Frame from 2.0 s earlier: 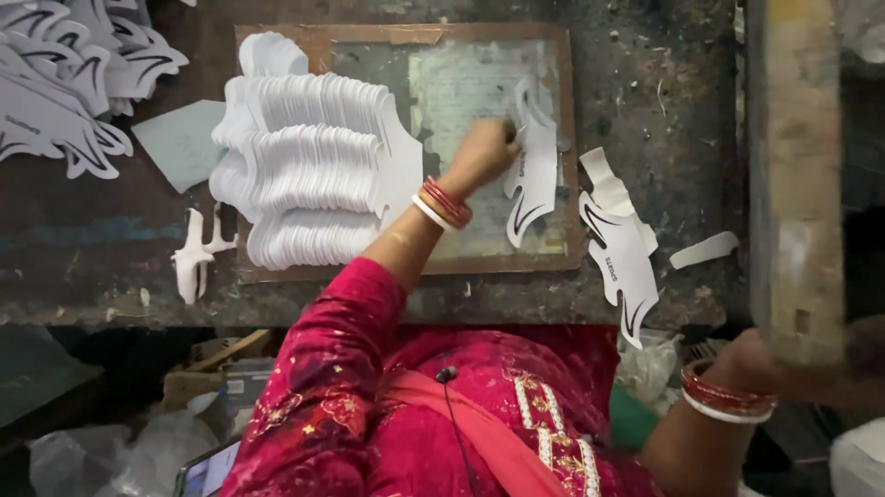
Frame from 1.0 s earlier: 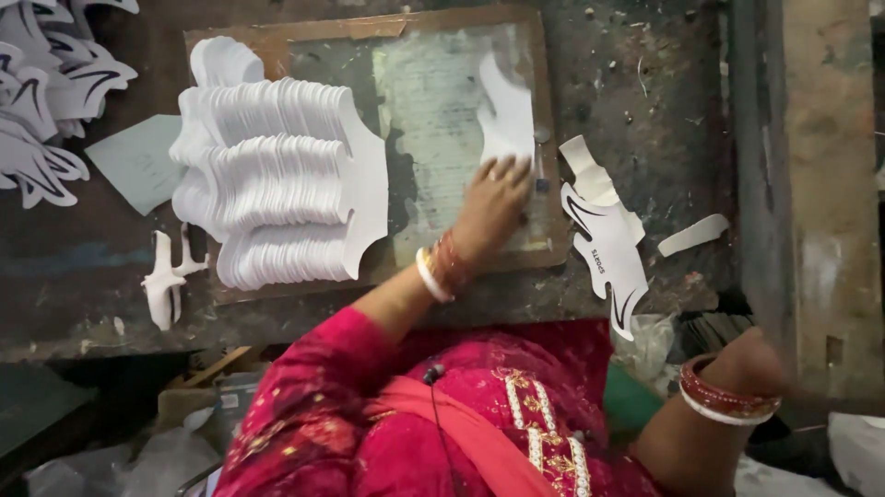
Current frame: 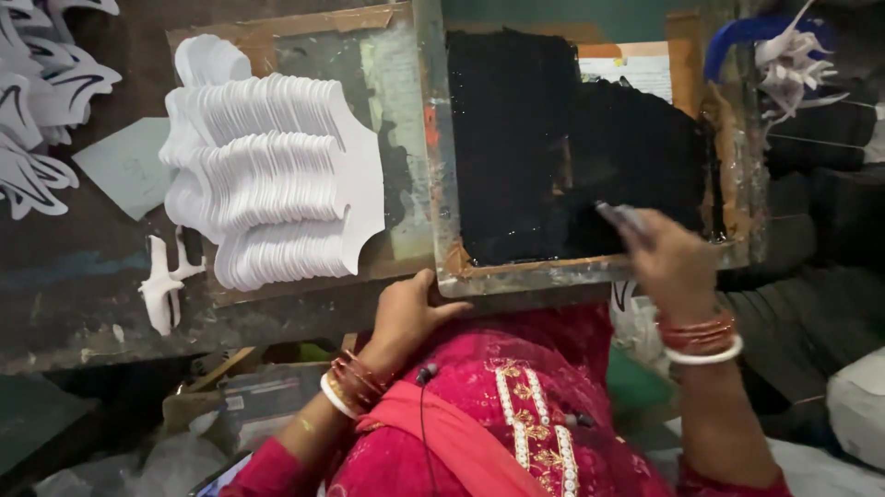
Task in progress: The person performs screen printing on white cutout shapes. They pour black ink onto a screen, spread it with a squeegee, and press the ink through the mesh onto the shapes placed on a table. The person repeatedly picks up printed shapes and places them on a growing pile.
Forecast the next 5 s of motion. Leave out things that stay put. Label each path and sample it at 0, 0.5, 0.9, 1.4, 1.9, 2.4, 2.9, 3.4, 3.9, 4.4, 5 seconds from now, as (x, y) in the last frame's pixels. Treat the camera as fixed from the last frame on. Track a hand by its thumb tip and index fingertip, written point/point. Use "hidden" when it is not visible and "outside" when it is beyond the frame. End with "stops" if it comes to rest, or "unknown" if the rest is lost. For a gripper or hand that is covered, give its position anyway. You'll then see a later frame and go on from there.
wooden screen printing frame: (588, 117) (584, 103) (577, 97) (727, 109) (770, 116) (799, 135) (801, 153) (815, 156) (766, 124) (580, 102) (576, 112)
small flat squeegee: (622, 224) (480, 83) (512, 265) hidden hidden hidden hidden hidden hidden (489, 133) (523, 272)
white cutout shape: hidden hidden hidden (363, 173) (354, 195) (472, 108) (464, 153) (500, 145) (503, 153) hidden hidden
white cutout shape: hidden hidden hidden hidden hidden (427, 111) (376, 135) stops
left hand: (467, 306)/(435, 288) (465, 308)/(431, 293) (462, 308)/(431, 294) (468, 162)/(463, 153) (340, 147)/(325, 124) (495, 168)/(507, 145) (502, 196)/(494, 182) (511, 207)/(527, 191) (511, 245)/(542, 238) (461, 305)/(433, 291) (470, 325)/(457, 300)
right hand: (626, 226)/(629, 209) (485, 92)/(475, 77) (531, 286)/(505, 271) (719, 260)/(741, 240) (784, 248)/(825, 244) (835, 289)/(878, 280) (792, 284)/(862, 323) (807, 281)/(860, 295) (744, 285)/(791, 286) (494, 149)/(485, 140) (530, 307)/(518, 284)

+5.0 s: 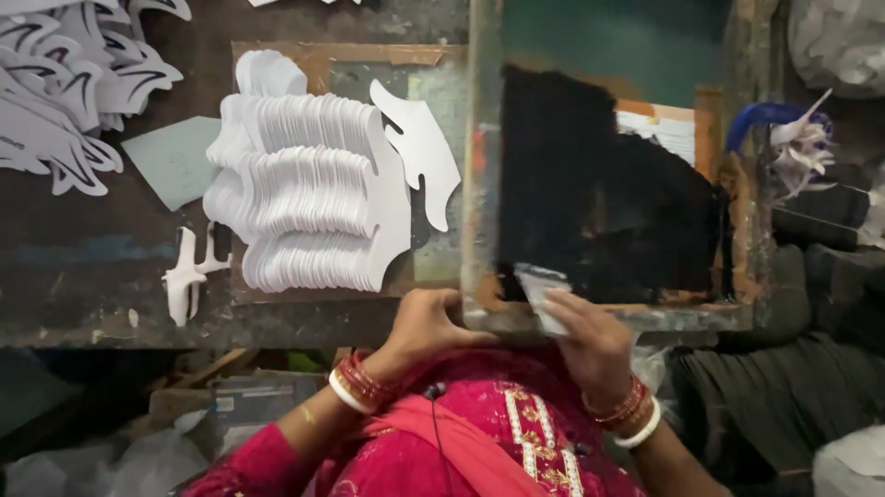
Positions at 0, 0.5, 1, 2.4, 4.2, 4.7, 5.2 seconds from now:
wooden screen printing frame: (615, 149) (794, 158) (809, 195) (613, 142) (820, 191) (828, 209) (846, 222)
small flat squeegee: (545, 295) hidden hidden (529, 132) hidden hidden hidden
white cutout shape: hidden (540, 173) (21, 125) hidden hidden hidden hidden
white cutout shape: (423, 149) (423, 149) (464, 132) hidden hidden hidden hidden
white cutout shape: hidden hidden hidden hidden (494, 177) (507, 175) (529, 171)
left hand: (489, 340)/(477, 315) (519, 146)/(513, 132) (492, 187)/(493, 179) (472, 317)/(447, 301) (510, 255)/(521, 230) (527, 229)/(530, 222) (533, 239)/(550, 220)
right hand: (548, 330)/(539, 306) (818, 336)/(860, 337) (833, 333)/outside (535, 149)/(523, 135) (817, 303)/(871, 320) (814, 349)/(881, 406) (830, 321)/outside

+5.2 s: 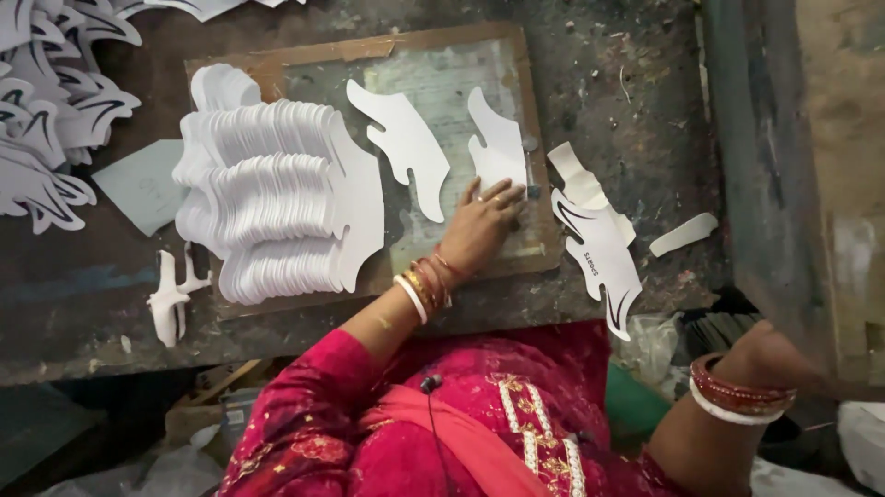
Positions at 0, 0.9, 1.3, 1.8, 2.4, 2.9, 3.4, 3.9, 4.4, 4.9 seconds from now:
wooden screen printing frame: (809, 166) (591, 120) (578, 116) (576, 114) (645, 127) (775, 160) (751, 148) (585, 120) (584, 115) (644, 122)
small flat squeegee: hidden (574, 230) (527, 231) (496, 106) (731, 270) (649, 246) (576, 225) (511, 207) (497, 204) (719, 260)
white cutout shape: (499, 155) hidden hidden hidden (499, 162) (504, 152) (504, 153) (418, 125) (301, 86) (133, 32)
left hand: (510, 222)/(525, 202) (469, 286)/(458, 279) (466, 303)/(447, 281) (462, 306)/(448, 285) (549, 308)/(563, 263) (517, 208)/(525, 191) (513, 217)/(531, 199) (468, 308)/(437, 291) (456, 313)/(430, 298) (507, 278)/(524, 262)
right hand: (805, 268)/(874, 285) (589, 256)/(591, 233) (531, 227)/(531, 209) (499, 111)/(497, 95) (717, 275)/(721, 266) (818, 303)/(868, 302) (828, 296)/outside (526, 225)/(516, 208) (511, 221)/(495, 209) (688, 276)/(706, 269)

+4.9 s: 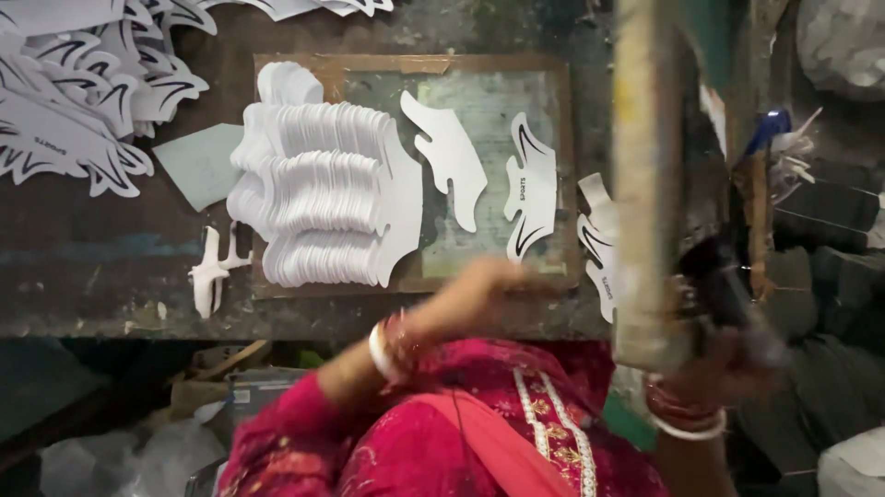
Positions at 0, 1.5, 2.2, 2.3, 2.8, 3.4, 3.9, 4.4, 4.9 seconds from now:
wooden screen printing frame: (671, 166) (759, 205) (609, 152) (611, 149) (604, 155) (607, 157) (764, 178) (781, 194) (818, 210)
small flat squeegee: (733, 304) hidden (623, 250) (584, 252) (523, 110) (559, 285) hidden hidden hidden
white cutout shape: (449, 155) (530, 183) hidden hidden hidden hidden (524, 175) (524, 175) hidden
white cutout shape: hidden hidden hidden hidden hidden hidden (390, 185) (389, 196) (526, 138)
left hand: (531, 299)/(548, 285) (527, 249)/(550, 228) (483, 324)/(454, 301) (485, 314)/(459, 297) (476, 324)/(453, 312) (494, 342)/(488, 318) (498, 157)/(492, 147) (378, 221)/(376, 199) (536, 196)/(544, 179)
right hand: (702, 316)/(720, 311) (833, 356)/(868, 365) (609, 251)/(618, 235) (575, 259)/(574, 238) (522, 112)/(519, 100) (562, 304)/(559, 283) (805, 321)/(847, 334) (784, 336)/(838, 370) (805, 324)/outside

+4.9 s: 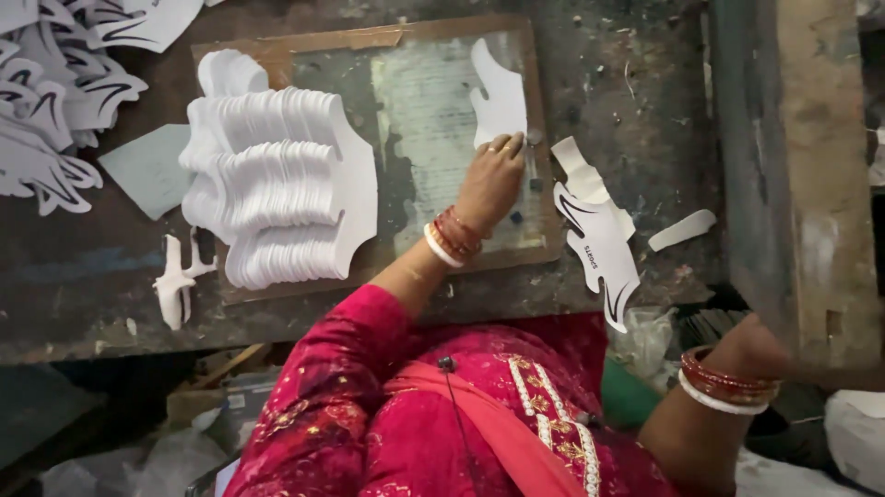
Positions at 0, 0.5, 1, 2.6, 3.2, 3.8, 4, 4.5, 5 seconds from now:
wooden screen printing frame: (802, 159) (796, 163) (592, 117) (699, 156) (721, 159) (716, 147) (721, 155) (746, 141) (590, 112)
small flat squeegee: hidden hidden (520, 229) (799, 250) (827, 262) (819, 255) (822, 259) (842, 234) (513, 224)
white cutout shape: (499, 110) (504, 143) hidden (368, 13) outside outside outside hidden hidden
white cutout shape: hidden hidden hidden hidden (374, 172) (504, 148) (504, 147) (503, 149) hidden
left hand: (514, 170)/(521, 152) (515, 209)/(529, 189) (475, 295)/(458, 290) (365, 84)/(366, 67) (404, 229)/(403, 217) (507, 201)/(527, 183) (509, 209)/(527, 193) (510, 218)/(530, 201) (471, 283)/(467, 267)
right hand: (794, 278)/(876, 313) (797, 294)/(864, 304) (540, 255)/(517, 236) (788, 292)/(796, 284) (834, 290)/(807, 279) (822, 289)/(804, 294) (827, 293)/(835, 294) (836, 280)/(873, 282) (539, 237)/(521, 219)

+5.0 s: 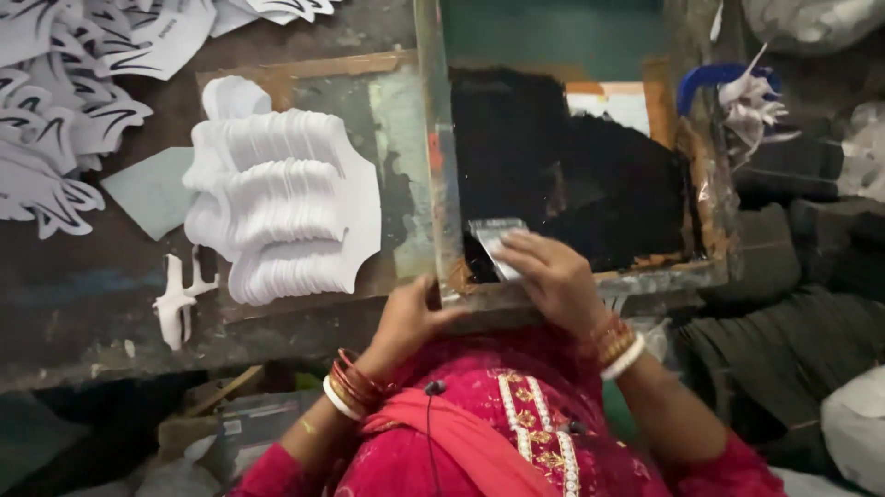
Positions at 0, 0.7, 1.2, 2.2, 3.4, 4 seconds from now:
wooden screen printing frame: (570, 135) (565, 133) (736, 149) (572, 143) (560, 130) (648, 119)
small flat squeegee: (501, 244) (508, 285) (524, 276) (559, 257) (504, 266) (743, 243)
left hand: (462, 303)/(458, 287) (462, 322)/(445, 305) (492, 214)/(498, 205) (453, 289)/(454, 297) (451, 320)/(427, 308) (490, 279)/(498, 255)
right hand: (526, 257)/(507, 239) (522, 295)/(503, 282) (771, 275)/(815, 280) (585, 270)/(586, 251) (526, 279)/(499, 259) (698, 269)/(710, 248)

